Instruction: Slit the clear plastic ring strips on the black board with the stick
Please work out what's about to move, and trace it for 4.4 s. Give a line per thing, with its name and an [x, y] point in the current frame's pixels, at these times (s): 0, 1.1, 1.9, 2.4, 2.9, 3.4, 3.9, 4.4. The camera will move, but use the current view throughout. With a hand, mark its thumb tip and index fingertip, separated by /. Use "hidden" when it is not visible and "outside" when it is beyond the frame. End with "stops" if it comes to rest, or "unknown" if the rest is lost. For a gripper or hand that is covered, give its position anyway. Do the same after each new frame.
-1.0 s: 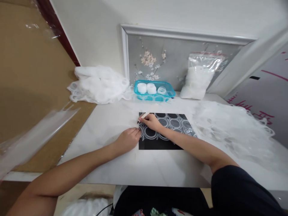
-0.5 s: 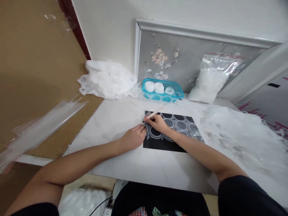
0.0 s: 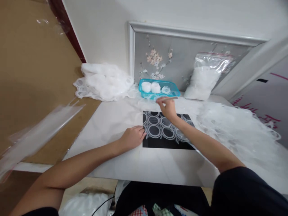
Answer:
white stick knife: [167, 100] [169, 116] [180, 117] [178, 122] [193, 115] [199, 117] [188, 116] [186, 117]
bunch of clear plastic rings: hidden hidden [166, 120] [166, 120] [180, 115] [176, 114] [167, 110] [166, 109]
left hand: [145, 132]/[145, 130] [154, 141]/[152, 129] [166, 142]/[164, 129] [168, 144]/[165, 130] [172, 137]/[167, 132] [171, 116]/[174, 117] [170, 111]/[169, 112] [171, 109]/[168, 109]
right hand: [159, 99]/[155, 102] [156, 120]/[155, 123] [170, 120]/[168, 123] [168, 124]/[165, 126] [184, 114]/[180, 117] [184, 116]/[179, 117] [176, 120]/[172, 122] [174, 121]/[172, 121]

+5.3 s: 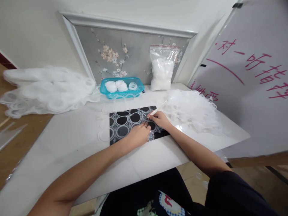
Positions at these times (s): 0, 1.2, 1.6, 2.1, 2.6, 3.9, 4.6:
white stick knife: [154, 112] [159, 107] [163, 106] [164, 111] [165, 112] [177, 118] [174, 122]
bunch of clear plastic rings: [151, 136] [144, 123] [148, 117] [146, 126] [151, 128] [156, 132] [157, 139]
left hand: [145, 133]/[149, 131] [140, 119]/[143, 121] [146, 117]/[136, 119] [145, 124]/[151, 125] [148, 126]/[152, 130] [150, 129]/[155, 130] [154, 136]/[160, 134]
right hand: [147, 115]/[149, 120] [152, 109]/[149, 113] [155, 109]/[151, 112] [158, 113]/[158, 116] [158, 115]/[156, 118] [167, 120]/[165, 126] [165, 124]/[162, 127]

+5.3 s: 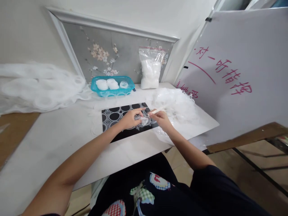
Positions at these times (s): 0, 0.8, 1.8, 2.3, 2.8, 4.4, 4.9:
white stick knife: [157, 110] [152, 121] [142, 118] [142, 119] hidden hidden [112, 120]
bunch of clear plastic rings: [144, 121] [136, 135] [124, 138] [127, 139] [126, 139] [110, 145] [110, 148]
left hand: [141, 121]/[142, 120] [135, 130]/[139, 128] [121, 140]/[124, 139] [124, 142]/[127, 139] [122, 141]/[126, 141] [105, 147]/[115, 137] [105, 155]/[107, 149]
right hand: [149, 113]/[148, 116] [143, 125]/[141, 127] [131, 125]/[131, 127] [132, 126]/[130, 128] unknown

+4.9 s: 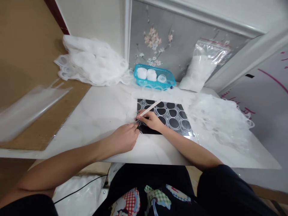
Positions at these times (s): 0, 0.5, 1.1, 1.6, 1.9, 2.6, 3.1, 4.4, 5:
white stick knife: [149, 109] [149, 122] [166, 104] [201, 102] [198, 103] [193, 105] [170, 109] [149, 104] [152, 106]
bunch of clear plastic rings: [139, 133] [140, 135] [143, 129] [181, 107] hidden hidden hidden hidden hidden
left hand: [135, 138]/[136, 134] [136, 139]/[136, 132] [141, 131]/[139, 132] [187, 109]/[184, 100] [225, 101]/[217, 85] [202, 116]/[195, 120] [134, 118]/[132, 119] [137, 123]/[135, 117] [141, 131]/[139, 120]
right hand: [138, 117]/[136, 119] [138, 122]/[134, 124] [158, 104]/[155, 107] [185, 101]/[182, 104] [180, 102]/[179, 105] [174, 107]/[170, 109] [158, 113]/[156, 116] [141, 109]/[140, 112] [141, 112]/[139, 114]

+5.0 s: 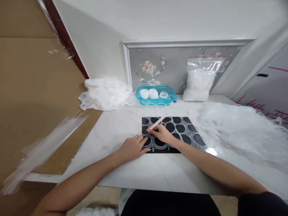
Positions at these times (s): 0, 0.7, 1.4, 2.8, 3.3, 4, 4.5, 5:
white stick knife: [157, 123] [153, 136] [165, 122] hidden [178, 123] stops
left hand: [149, 150]/[147, 138] [149, 148]/[146, 139] [158, 147]/[152, 135] [157, 146]/[155, 137] [167, 150]/[165, 138] [163, 147]/[163, 136] [164, 148]/[163, 137] [166, 149]/[164, 137]
right hand: [147, 130]/[146, 132] [148, 136]/[144, 139] [155, 127]/[154, 129] unknown

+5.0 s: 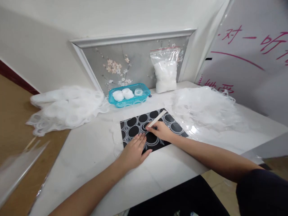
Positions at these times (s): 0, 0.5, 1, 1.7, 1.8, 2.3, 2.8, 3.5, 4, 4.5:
white stick knife: [156, 119] [152, 140] [173, 108] [170, 109] [169, 110] [168, 111] [169, 109] [169, 113] [169, 115] [165, 124]
clear plastic ring: [145, 127] [145, 127] [158, 121] [153, 117] [152, 117] [152, 117] [157, 114] hidden hidden hidden
left hand: [151, 150]/[148, 138] [152, 151]/[148, 138] [150, 137]/[147, 126] [148, 118]/[149, 119] [147, 118]/[148, 119] [146, 114]/[145, 116] [157, 111]/[153, 120] [162, 139]/[161, 134] [162, 142]/[161, 136] [162, 143]/[159, 138]
right hand: [146, 127]/[146, 130] [149, 131]/[145, 133] [159, 113]/[160, 118] [157, 113]/[157, 115] [156, 114]/[156, 115] [158, 114]/[158, 115] [161, 109]/[160, 111] [157, 121]/[158, 123] [158, 122]/[158, 124] [158, 128]/[155, 130]

